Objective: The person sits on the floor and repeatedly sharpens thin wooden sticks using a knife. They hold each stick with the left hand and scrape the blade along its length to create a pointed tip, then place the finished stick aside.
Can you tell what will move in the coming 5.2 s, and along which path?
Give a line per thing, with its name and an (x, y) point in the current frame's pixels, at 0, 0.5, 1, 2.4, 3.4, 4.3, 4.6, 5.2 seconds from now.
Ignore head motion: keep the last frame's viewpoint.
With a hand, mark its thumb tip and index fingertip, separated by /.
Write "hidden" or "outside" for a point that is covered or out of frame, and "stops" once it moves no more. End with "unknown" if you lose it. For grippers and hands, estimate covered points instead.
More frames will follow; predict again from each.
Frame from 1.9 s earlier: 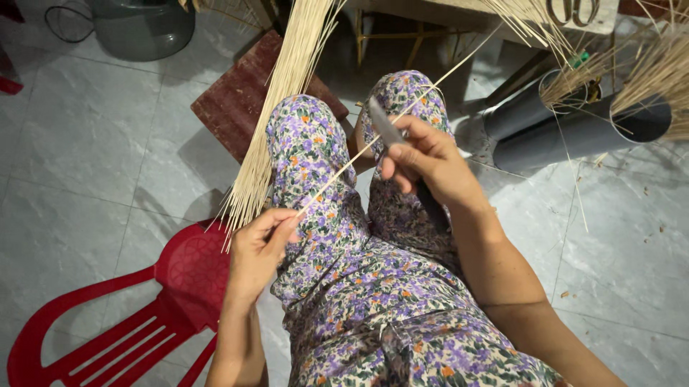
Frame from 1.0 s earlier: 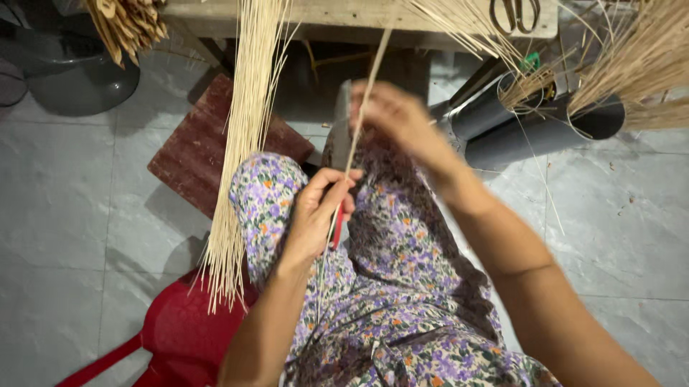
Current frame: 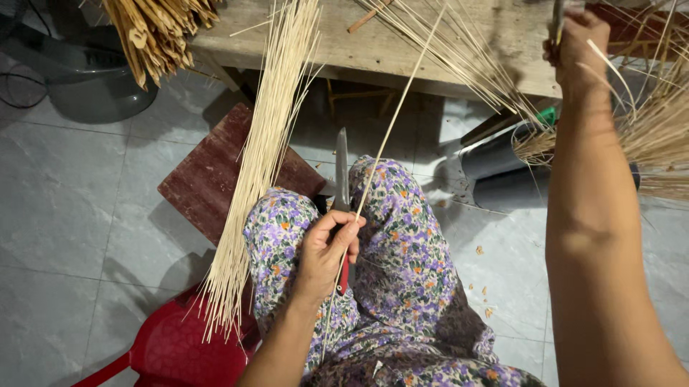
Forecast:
knife with red and black handle: (342, 209) (280, 247) (277, 290) (316, 204) (445, 191) (376, 289) (379, 291) (409, 258)
metal scissors: (560, 24) (521, 172) (489, 207) (532, 43) (526, 222) stops
thin wooden stick: (374, 172) (347, 173) (352, 240) (337, 188) (345, 186) (374, 214) (365, 212) (374, 208)
left hand: (354, 224)/(363, 225) (296, 266)/(303, 263) (290, 317)/(294, 316) (329, 222)/(337, 220) (331, 257)/(337, 255) (335, 288)/(339, 283) (332, 292)/(333, 283) (333, 293)/(336, 288)
right hand: (545, 12)/(552, 9) (527, 201)/(505, 158) (492, 229)/(477, 194) (545, 48)/(545, 31) (440, 188)/(425, 172) (363, 289)/(353, 240) (365, 290)/(371, 215) (398, 244)/(397, 200)

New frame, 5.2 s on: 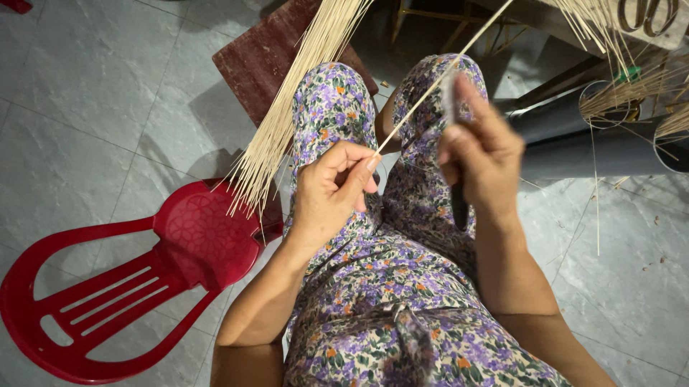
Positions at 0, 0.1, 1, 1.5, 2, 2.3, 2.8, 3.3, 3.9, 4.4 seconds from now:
knife with red and black handle: (455, 148) (485, 138) (419, 173) (430, 164) (462, 152) (478, 134) (424, 173) (516, 125) (414, 180) (492, 133)
thin wooden stick: (439, 80) (441, 78) (456, 83) (463, 85) (451, 90) (443, 90) (438, 86) (441, 86) (454, 94) (438, 92)
left hand: (373, 162)/(376, 161) (371, 161)/(374, 162) (378, 168)/(381, 168) (373, 174)/(375, 175) (360, 178)/(362, 177) (355, 181)/(358, 181) (363, 169)/(366, 169) (355, 176)/(359, 175) (364, 179)/(369, 176) (362, 178)/(365, 175)
right hand: (449, 131)/(461, 83) (485, 113)/(509, 64) (407, 165)/(401, 135) (418, 157)/(413, 131) (453, 138)/(492, 71) (469, 109)/(483, 67) (423, 169)/(441, 103) (510, 112)/(541, 58) (401, 174)/(394, 144) (484, 119)/(492, 81)

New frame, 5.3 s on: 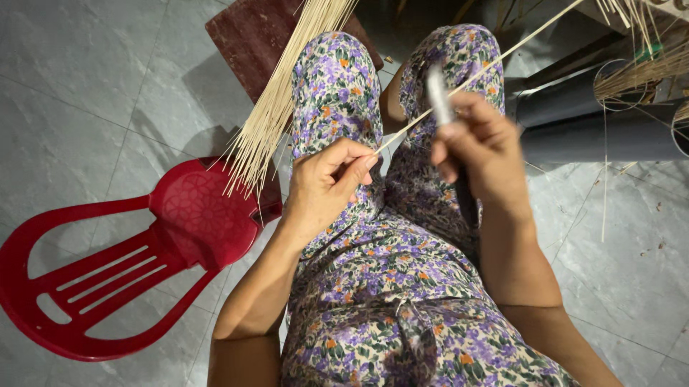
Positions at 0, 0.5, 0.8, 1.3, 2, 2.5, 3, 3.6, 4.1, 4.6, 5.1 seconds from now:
knife with red and black handle: (452, 145) (418, 171) (410, 169) (410, 168) (416, 161) (421, 158) (418, 158) (451, 140) (439, 149) (417, 170) (416, 167)
thin wooden stick: (474, 77) (424, 65) (450, 74) (436, 80) (442, 82) (451, 84) (444, 80) (464, 88) (431, 117) (416, 111) (416, 112)
left hand: (371, 159)/(374, 157) (370, 149)/(378, 153) (376, 154)/(382, 154) (380, 156)/(387, 163) (386, 163)/(391, 173) (388, 166)/(392, 171) (390, 157)/(395, 170) (390, 177)/(394, 187) (403, 166)/(405, 166) (387, 151)/(393, 152) (388, 154)/(395, 159)
right hand: (444, 125)/(442, 98) (411, 169)/(400, 119) (399, 167)/(388, 125) (404, 161)/(392, 136) (411, 155)/(407, 140) (416, 152)/(413, 136) (414, 153)/(407, 135) (445, 127)/(444, 120) (431, 137)/(425, 120) (410, 166)/(396, 134) (411, 162)/(402, 136)

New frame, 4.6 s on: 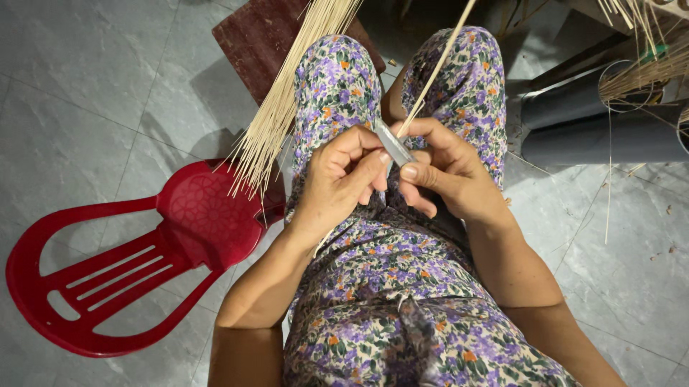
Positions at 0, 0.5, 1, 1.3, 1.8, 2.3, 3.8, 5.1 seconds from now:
knife with red and black handle: (415, 170) (414, 167) (413, 164) (414, 163) (413, 162) (419, 159) (446, 134) (672, 58)
thin wooden stick: (413, 112) (414, 113) (414, 114) (415, 115) (416, 116) (424, 114) (436, 119) (444, 157)
left hand: (385, 151)/(392, 152) (387, 154)/(393, 159) (391, 159)/(392, 165) (395, 160)/(393, 166) (394, 165)/(392, 170) (396, 167)/(393, 173) (390, 175)/(387, 179) (278, 250)/(286, 243)
right hand: (408, 166)/(394, 135) (409, 162)/(400, 137) (409, 160)/(401, 140) (411, 156)/(403, 142) (411, 155)/(406, 144) (416, 149)/(413, 141) (443, 127)/(450, 106) outside

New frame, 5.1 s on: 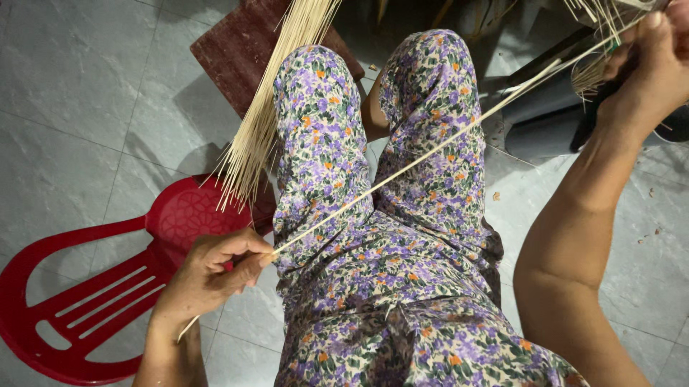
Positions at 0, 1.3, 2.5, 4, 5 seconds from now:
knife with red and black handle: (635, 48) (542, 118) (486, 132) (446, 143) (451, 99)
thin wooden stick: (425, 157) (327, 125) (422, 143) (428, 115) (426, 62)
left hand: (268, 261)/(275, 254) (300, 184)/(307, 187) (323, 236)/(324, 242) (344, 196)/(344, 204) (418, 108)/(416, 114)
right hand: (657, 17)/(654, 16) (546, 88)/(553, 73) (478, 116)/(481, 81) (437, 129)/(434, 107) (423, 85)/(431, 80)

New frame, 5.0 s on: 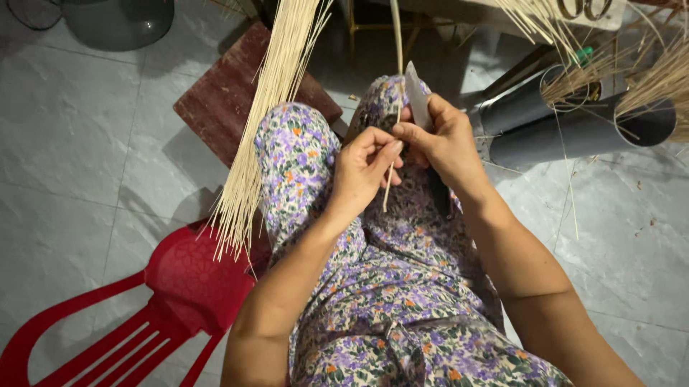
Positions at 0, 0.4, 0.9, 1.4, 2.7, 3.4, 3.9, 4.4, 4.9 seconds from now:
knife with red and black handle: (426, 134) (498, 64) (561, 44) (558, 35) (444, 139) stops
thin wooden stick: (398, 102) (463, 23) outside (503, 1) hidden hidden hidden hidden hidden
thin wooden stick: hidden hidden hidden hidden hidden (252, 104) (243, 105) (240, 99) (228, 126)
left hand: (396, 145)/(396, 150) (390, 134)/(396, 128) (397, 143)/(401, 138) (396, 145)/(403, 140) (274, 101)/(280, 97) (247, 99)/(248, 100) (238, 97)/(238, 99) (235, 95)/(233, 95) (219, 95)/(226, 90)
right hand: (398, 125)/(405, 118) (475, 46)/(473, 39) (530, 29)/(533, 26) (530, 19)/(528, 17) (463, 107)/(433, 116) (456, 103)/(427, 115) (453, 103)/(424, 114) (452, 102)/(424, 111) (457, 104)/(430, 101)

